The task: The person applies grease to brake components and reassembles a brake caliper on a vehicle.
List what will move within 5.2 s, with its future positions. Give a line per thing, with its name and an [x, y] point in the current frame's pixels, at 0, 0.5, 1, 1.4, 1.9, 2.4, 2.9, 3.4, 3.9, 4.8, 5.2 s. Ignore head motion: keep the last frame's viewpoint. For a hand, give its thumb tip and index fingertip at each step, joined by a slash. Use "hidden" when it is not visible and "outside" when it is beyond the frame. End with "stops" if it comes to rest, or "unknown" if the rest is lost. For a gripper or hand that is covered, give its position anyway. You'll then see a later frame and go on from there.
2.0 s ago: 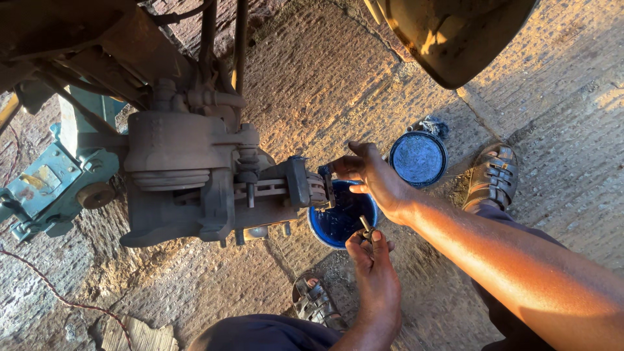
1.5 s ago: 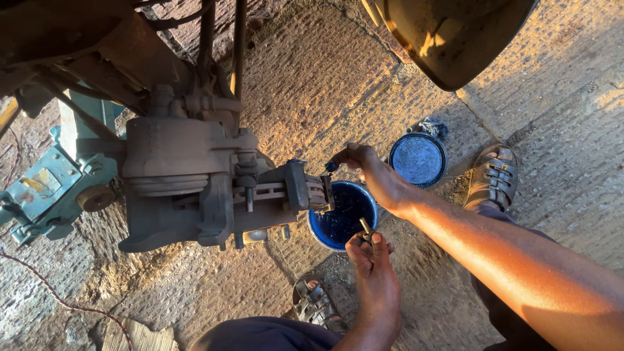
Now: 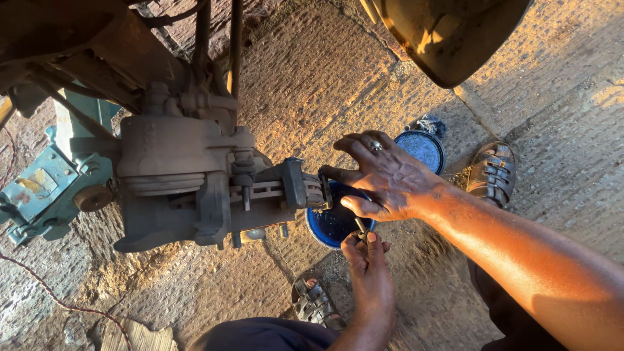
metal caliper slide pin: [362, 229] [361, 229] [362, 229] [359, 230] [321, 243] [318, 238] [316, 234] [314, 234] [317, 235] [323, 238] [324, 235]
left hand: [373, 234]/[369, 232] [373, 236]/[370, 233] [372, 233]/[369, 230] [368, 237]/[368, 234] [330, 239]/[321, 243] [327, 237]/[321, 240] [325, 233]/[317, 236] [323, 234]/[318, 236] [326, 235]/[321, 237] [333, 237]/[328, 238] [335, 239]/[330, 240]
right hand: [344, 200]/[326, 171] [341, 168]/[333, 167] [336, 157]/[326, 167] [347, 143]/[326, 166] [384, 238]/[355, 209] [389, 248]/[361, 226] [375, 238]/[363, 217] [388, 258]/[371, 219] [403, 229]/[377, 206] [357, 149]/[329, 168] [369, 142]/[354, 141]

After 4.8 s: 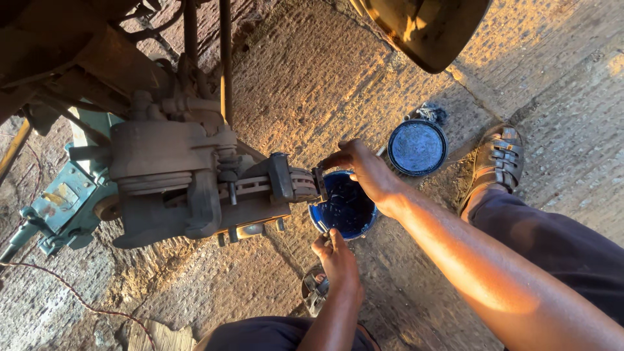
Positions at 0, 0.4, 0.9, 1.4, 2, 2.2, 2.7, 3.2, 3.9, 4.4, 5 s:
metal caliper slide pin: [326, 234] [327, 231] [332, 231] [334, 229] [335, 228] [334, 228] [336, 227] [336, 227] [338, 225] [337, 226] [321, 231]
left hand: [335, 233]/[331, 234] [337, 235]/[333, 236] [343, 232]/[337, 235] [344, 232]/[341, 234] [345, 230]/[340, 233] [345, 230]/[340, 233] [346, 228]/[339, 230] [347, 230]/[340, 231] [348, 226]/[341, 228] [347, 229]/[339, 228] [331, 228]/[318, 234]
right hand: [347, 144]/[323, 164] [360, 137]/[349, 137] [342, 137]/[332, 140] [355, 132]/[324, 156] [358, 136]/[332, 161] [360, 133]/[329, 161] [355, 143]/[326, 158] [348, 139]/[317, 166] [351, 149]/[325, 160] [333, 157]/[316, 166] [368, 184]/[358, 172]

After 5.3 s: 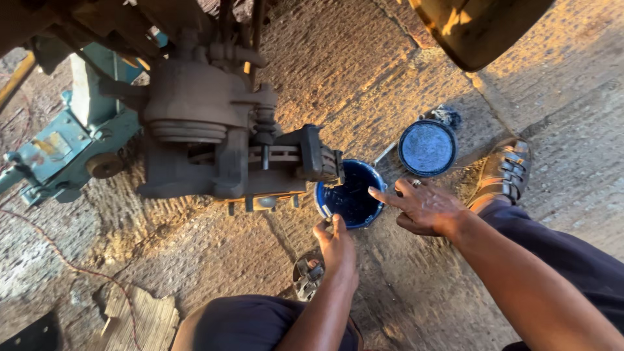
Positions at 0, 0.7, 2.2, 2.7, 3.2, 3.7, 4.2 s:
metal caliper slide pin: [329, 219] [321, 216] [329, 225] [353, 214] [368, 214] [391, 202] [391, 202]
small greasy rag: [445, 117] [445, 117] [446, 128] [475, 107] [448, 169] [431, 175] [433, 146]
left hand: [337, 219]/[328, 222] [330, 215]/[319, 218] [340, 233]/[324, 227] [364, 221]/[358, 214] [379, 231]/[370, 213] [401, 219]/[399, 208] [406, 214]/[396, 210]
right hand: [401, 221]/[376, 190] [406, 220]/[380, 192] [436, 140]/[440, 126] [483, 105]/[492, 101] [452, 157]/[466, 161] [425, 172]/[445, 169] [428, 152]/[440, 142]

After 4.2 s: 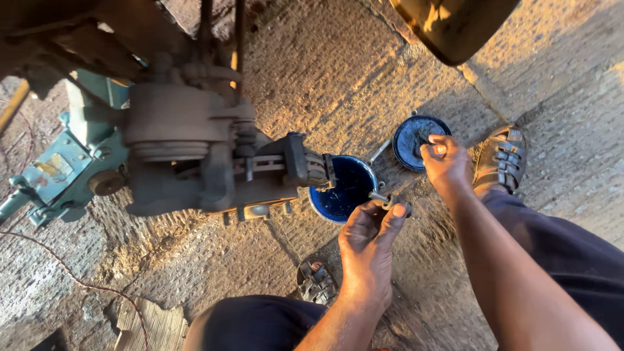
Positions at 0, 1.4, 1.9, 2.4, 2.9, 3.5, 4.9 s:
grey metal brake caliper: [179, 143] [210, 135] [269, 72] [326, 90] [339, 97] [342, 104] [355, 117]
metal caliper slide pin: [385, 201] [165, 58] hidden hidden hidden hidden [432, 45]
left hand: [401, 211]/[390, 209] [97, 101]/[99, 84] outside [406, 39]/[401, 35] [411, 58]/[405, 56] [411, 61]/[406, 62] [273, 78]/[271, 145]
right hand: [421, 149]/[432, 139] [184, 122]/[203, 115] outside [361, 5]/[332, 6] [384, 36]/[357, 39] [406, 42]/[381, 46] [437, 56]/[410, 60]

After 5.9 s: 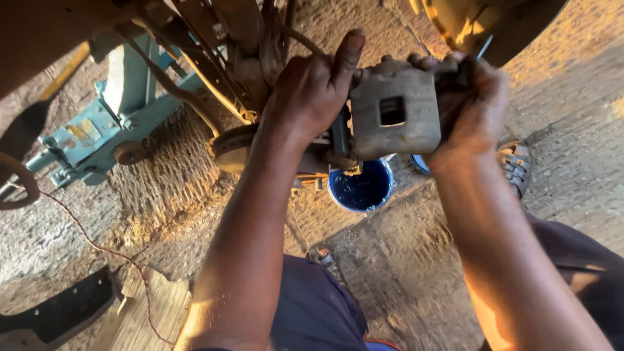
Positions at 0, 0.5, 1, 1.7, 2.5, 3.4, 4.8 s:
grey metal brake caliper: [393, 110] [393, 116] [375, 128] [365, 130] [397, 142] [407, 94] [415, 91]
metal caliper slide pin: [482, 52] [454, 76] [418, 99] [434, 92] [452, 85] [363, 124] [358, 133]
left hand: [346, 46]/[327, 105] [350, 48]/[320, 106] [358, 48]/[326, 110] [369, 49]/[330, 107] [441, 124]/[414, 106] [454, 20]/[436, 36] [458, 22]/[446, 35]
right hand: [475, 63]/[450, 61] [459, 81]/[438, 80] [425, 102]/[406, 106] [400, 110]/[377, 115] [461, 90]/[436, 95] [365, 108]/[364, 111] [388, 133]/[360, 124]

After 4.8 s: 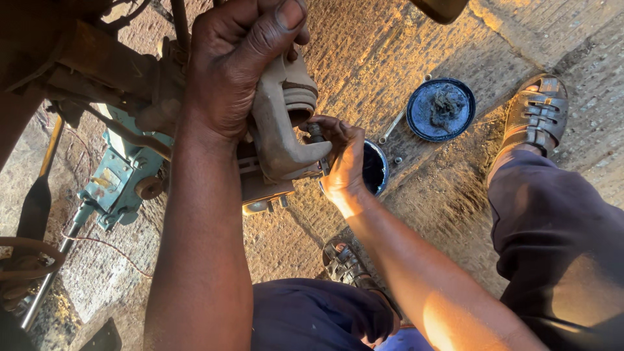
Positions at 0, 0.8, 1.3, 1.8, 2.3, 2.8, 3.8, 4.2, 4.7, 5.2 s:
grey metal brake caliper: [284, 117] [285, 118] [285, 115] [299, 124] [329, 152] [329, 146] [311, 160] [307, 153] [299, 161] [306, 159]
left hand: [290, 19]/[298, 31] [292, 23]/[298, 39] [295, 24]/[303, 30] [329, 27]/[327, 38] [371, 104]/[340, 107] [375, 98]/[344, 104] [326, 129]/[317, 121] [331, 131]/[309, 124] [338, 127]/[311, 126] [348, 124]/[318, 128]
right hand: [350, 122]/[315, 122] [354, 120]/[315, 131] [354, 121]/[316, 132] [354, 121]/[314, 133] [364, 127]/[328, 128] [366, 128]/[328, 130] [339, 146]/[324, 133] [340, 140]/[330, 125] [354, 115]/[344, 107] [371, 115]/[351, 105]

